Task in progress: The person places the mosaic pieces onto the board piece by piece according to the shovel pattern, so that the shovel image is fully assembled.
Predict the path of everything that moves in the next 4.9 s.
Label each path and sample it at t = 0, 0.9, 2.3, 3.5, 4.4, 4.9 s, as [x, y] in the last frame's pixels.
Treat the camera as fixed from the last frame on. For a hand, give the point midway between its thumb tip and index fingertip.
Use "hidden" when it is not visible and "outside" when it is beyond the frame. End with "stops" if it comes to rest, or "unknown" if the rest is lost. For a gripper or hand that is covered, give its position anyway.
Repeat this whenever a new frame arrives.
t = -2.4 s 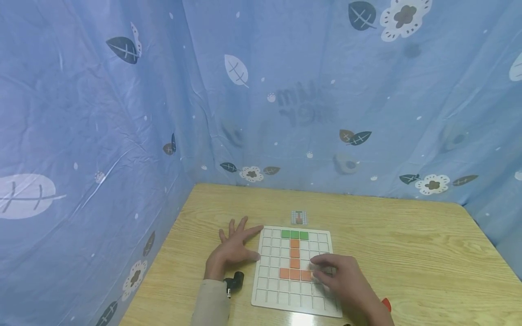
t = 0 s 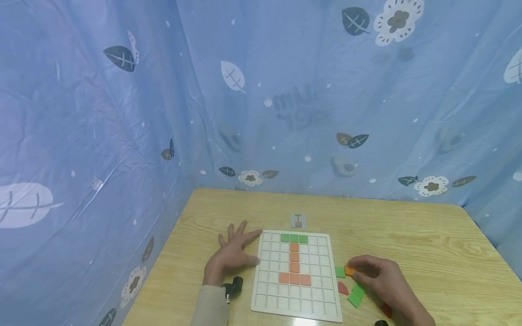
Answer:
orange square tile: [350, 270] [351, 265] [315, 276] [297, 290] stops
right hand: [351, 272] [354, 266] [318, 277] [298, 293] stops

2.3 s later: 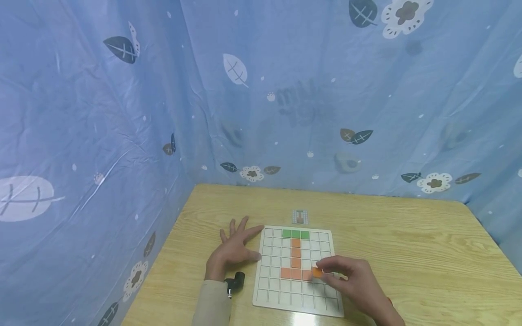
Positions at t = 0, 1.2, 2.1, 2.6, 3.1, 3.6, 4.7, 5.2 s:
orange square tile: [317, 273] [299, 286] stops
right hand: [321, 273] [300, 289] [299, 291] [297, 291] [302, 284] [328, 262] [349, 261] [345, 267]

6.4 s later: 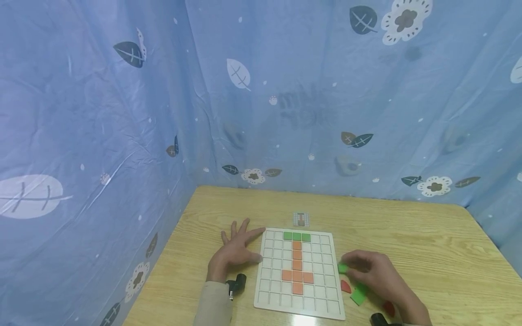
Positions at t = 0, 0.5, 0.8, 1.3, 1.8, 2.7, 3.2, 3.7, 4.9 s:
green square tile: [343, 269] [346, 266] [340, 265] [324, 269] [304, 276] [288, 287] stops
right hand: [346, 270] [350, 265] [344, 265] [329, 271] [308, 278] [290, 290] [287, 291] [287, 290] [350, 279]

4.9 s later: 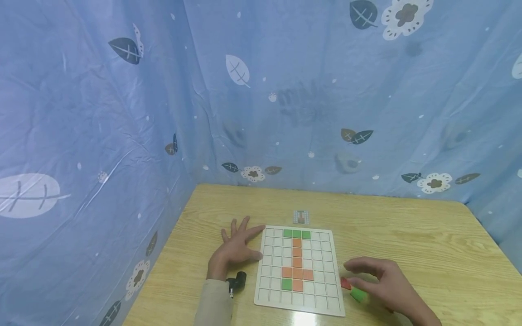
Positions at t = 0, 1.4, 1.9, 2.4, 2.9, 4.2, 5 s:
green square tile: hidden [367, 288] [367, 287] [356, 281] [337, 280] [310, 285] [308, 284]
right hand: [350, 276] [370, 292] [370, 290] [360, 282] [340, 282] [313, 289] [312, 286]

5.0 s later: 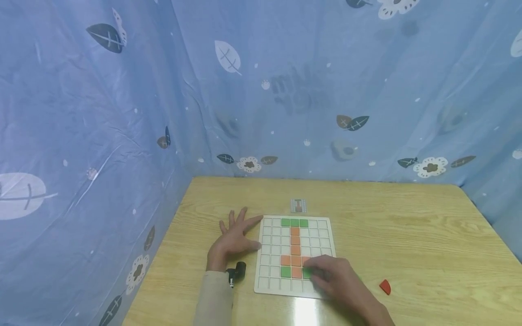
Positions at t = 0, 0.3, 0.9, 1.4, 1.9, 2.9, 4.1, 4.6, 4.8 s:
green square tile: [355, 279] [355, 279] [355, 279] [355, 279] [355, 278] [355, 281] [334, 274] [315, 277] [309, 278]
right hand: [310, 274] [313, 273] [349, 262] [355, 271] [357, 279] [360, 285] [341, 278] [321, 280] [314, 282]

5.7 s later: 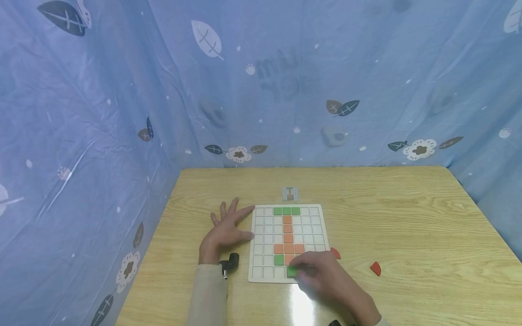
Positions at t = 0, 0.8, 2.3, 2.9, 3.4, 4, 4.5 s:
right hand: [296, 276] [294, 274] [294, 270] [326, 263] [362, 265] [376, 273] [376, 270]

